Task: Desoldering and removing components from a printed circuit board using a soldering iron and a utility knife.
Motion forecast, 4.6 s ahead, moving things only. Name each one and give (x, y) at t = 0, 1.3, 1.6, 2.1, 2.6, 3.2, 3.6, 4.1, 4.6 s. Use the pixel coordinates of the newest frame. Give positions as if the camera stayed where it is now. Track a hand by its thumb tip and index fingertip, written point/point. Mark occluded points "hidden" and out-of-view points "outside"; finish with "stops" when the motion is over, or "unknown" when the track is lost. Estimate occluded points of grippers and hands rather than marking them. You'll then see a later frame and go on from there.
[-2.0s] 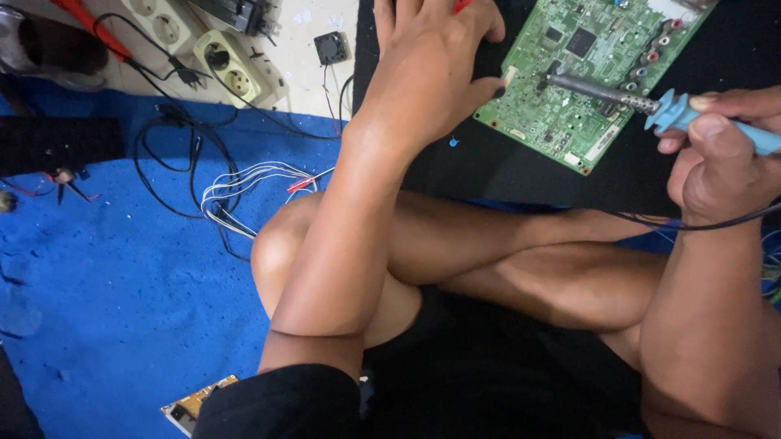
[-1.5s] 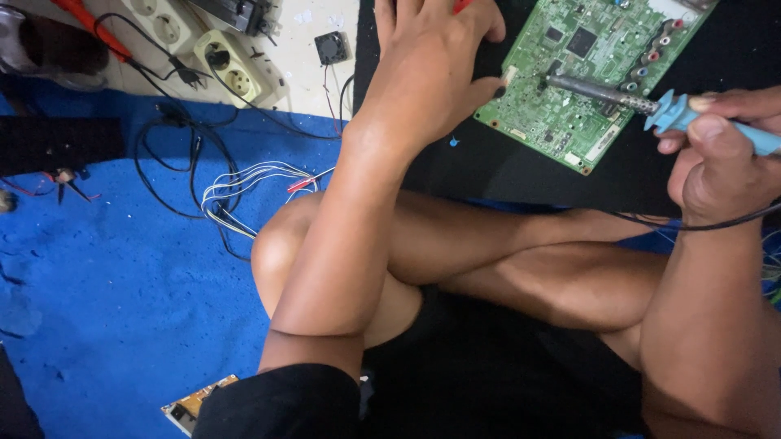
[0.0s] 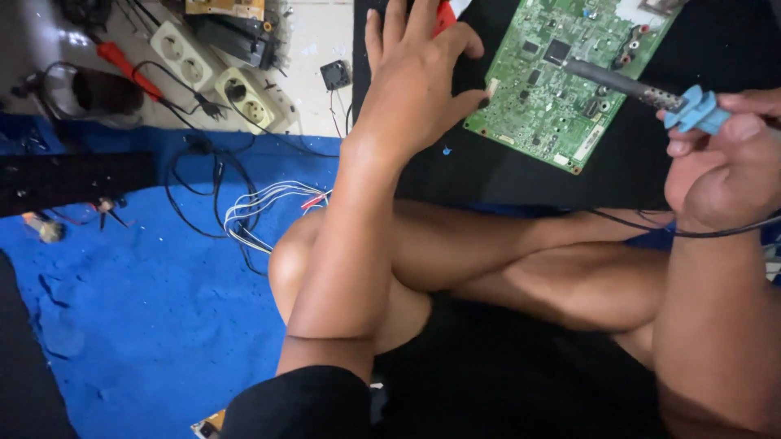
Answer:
blue-handled soldering iron: (693, 110) (710, 72) (715, 59) (726, 54) (700, 60) outside (770, 138) (695, 149) (700, 163)
green circuit board with AV jacks: (574, 63) (604, 33) (606, 24) (576, 34) (547, 43) (638, 33) outside (523, 104) (515, 99)
left hand: (475, 97)/(468, 57) (475, 88)/(481, 70) (499, 98)/(491, 55) (489, 101)/(474, 54) (483, 126)/(474, 107) (570, 96)/(566, 77) (577, 86)/(594, 52) (474, 163)/(481, 136) (486, 189)/(479, 153)
right hand: (746, 125)/(738, 104) (758, 78)/(763, 77) (764, 64)/(770, 67) (777, 57)/(776, 61) (748, 65)/(745, 65) outside unknown

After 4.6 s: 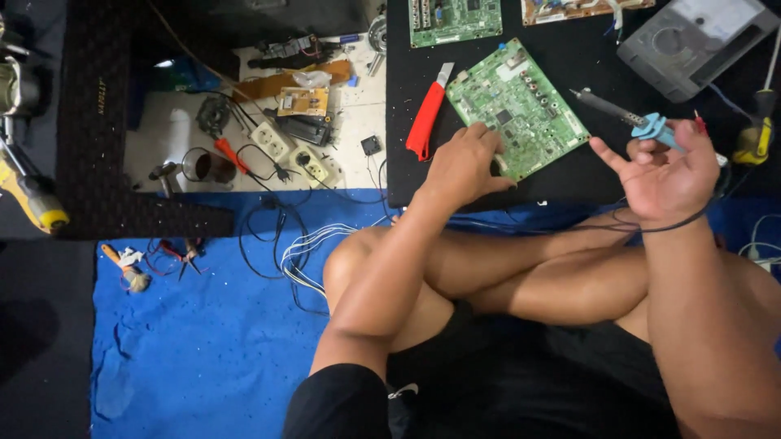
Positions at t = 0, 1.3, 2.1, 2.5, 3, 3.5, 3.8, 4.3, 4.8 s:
blue-handled soldering iron: (650, 127) (593, 142) (585, 144) (581, 145) (578, 145) (580, 145) stops
green circuit board with AV jacks: (517, 111) (485, 79) (479, 83) (476, 86) stops
left hand: (503, 183)/(496, 152) (448, 94)/(407, 31) (446, 110)/(411, 37) (445, 110)/(414, 40) stops
right hand: (683, 126)/(669, 133) (618, 150)/(620, 143) (607, 150)/(611, 143) (600, 150)/(606, 144) (596, 148)/(602, 142) (600, 148)/(605, 144) (608, 149)/(611, 144) stops

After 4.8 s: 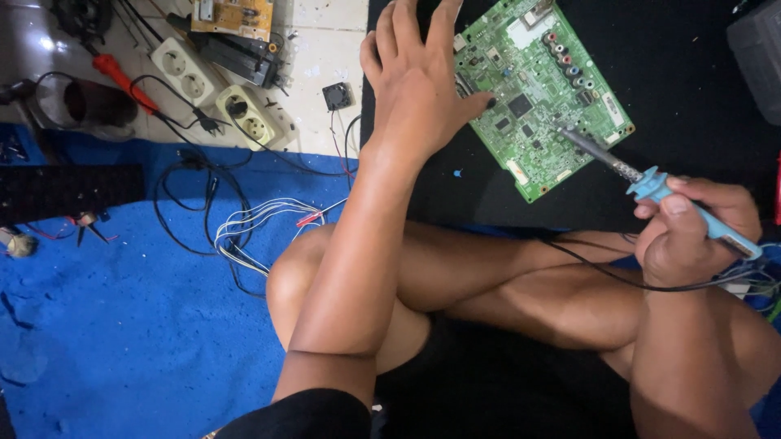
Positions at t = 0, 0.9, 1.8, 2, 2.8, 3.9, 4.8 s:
blue-handled soldering iron: (649, 185) (667, 188) (482, 128) (403, 128) (646, 206) (619, 196) (613, 195)
green circuit board with AV jacks: (536, 95) (538, 99) (505, 112) (505, 112) (505, 112) (514, 101) (508, 103)
left hand: (478, 96)/outside (478, 98)/outside (113, 75)/(71, 58) (104, 70)/(72, 50) (417, 71)/(384, 13) (449, 106)/(428, 10) (448, 105)/(426, 12)
right hand: (681, 197)/(686, 192) (702, 203)/(703, 195) (505, 136)/(510, 128) (409, 140)/(419, 134) (676, 227)/(681, 215) (645, 209)/(652, 206) (638, 206)/(646, 203)

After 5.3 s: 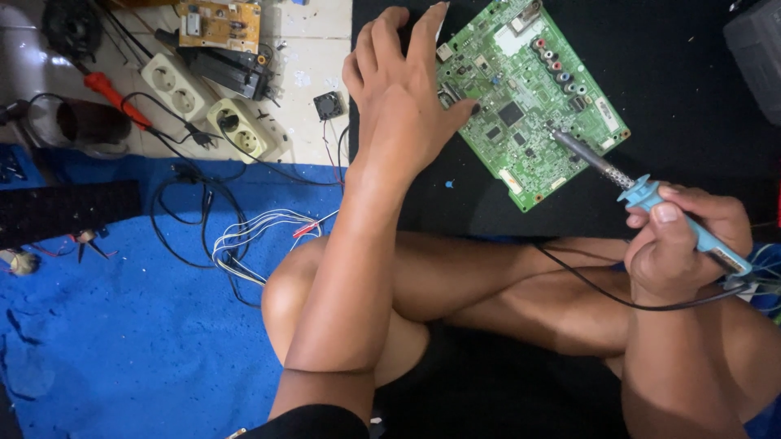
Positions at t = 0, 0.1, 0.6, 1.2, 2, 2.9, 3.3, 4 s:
blue-handled soldering iron: (639, 193) (640, 193) (650, 195) (643, 193) (648, 195) (537, 201) (610, 192) (649, 203)
red utility knife: (414, 123) (414, 123) (414, 123) (414, 123) (414, 123) (414, 123) (414, 123) (436, 92)
left hand: (462, 104)/(439, 8) (461, 104)/(438, 10) (460, 104)/(437, 8) (462, 103)/(437, 10) (461, 103)/(439, 10) outside (230, 113)/(204, 98) (419, 118)/(408, 78)
right hand: (668, 204)/(676, 200) (669, 205)/(676, 200) (685, 205)/(688, 202) (674, 204)/(680, 202) (683, 204)/(684, 203) (553, 220)/(562, 207) (635, 208)/(639, 198) (674, 217)/(678, 210)

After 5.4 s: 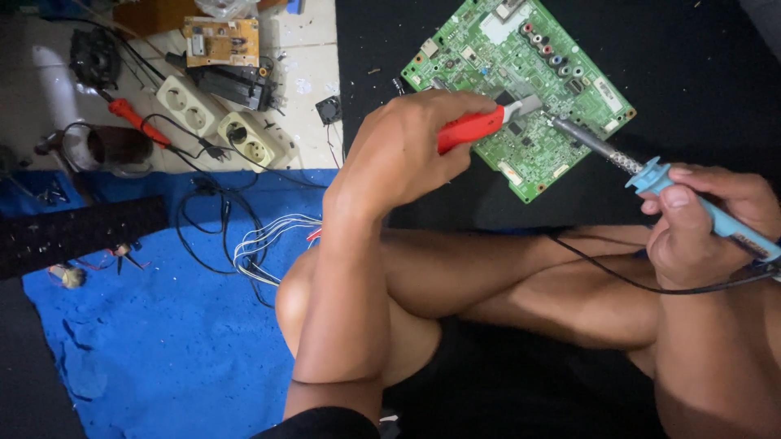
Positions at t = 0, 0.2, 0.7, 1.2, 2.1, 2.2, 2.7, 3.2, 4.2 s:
blue-handled soldering iron: (649, 178) (647, 177) (640, 181) (639, 181) (640, 178) (638, 172) (639, 162) stops
right hand: (679, 186)/(690, 180) (674, 183)/(685, 180) (662, 186)/(678, 183) (664, 190)/(676, 186) (670, 188)/(678, 182) (668, 184)/(671, 175) (663, 169)/(673, 162) (658, 177)/(666, 172) (658, 169)/(665, 168)

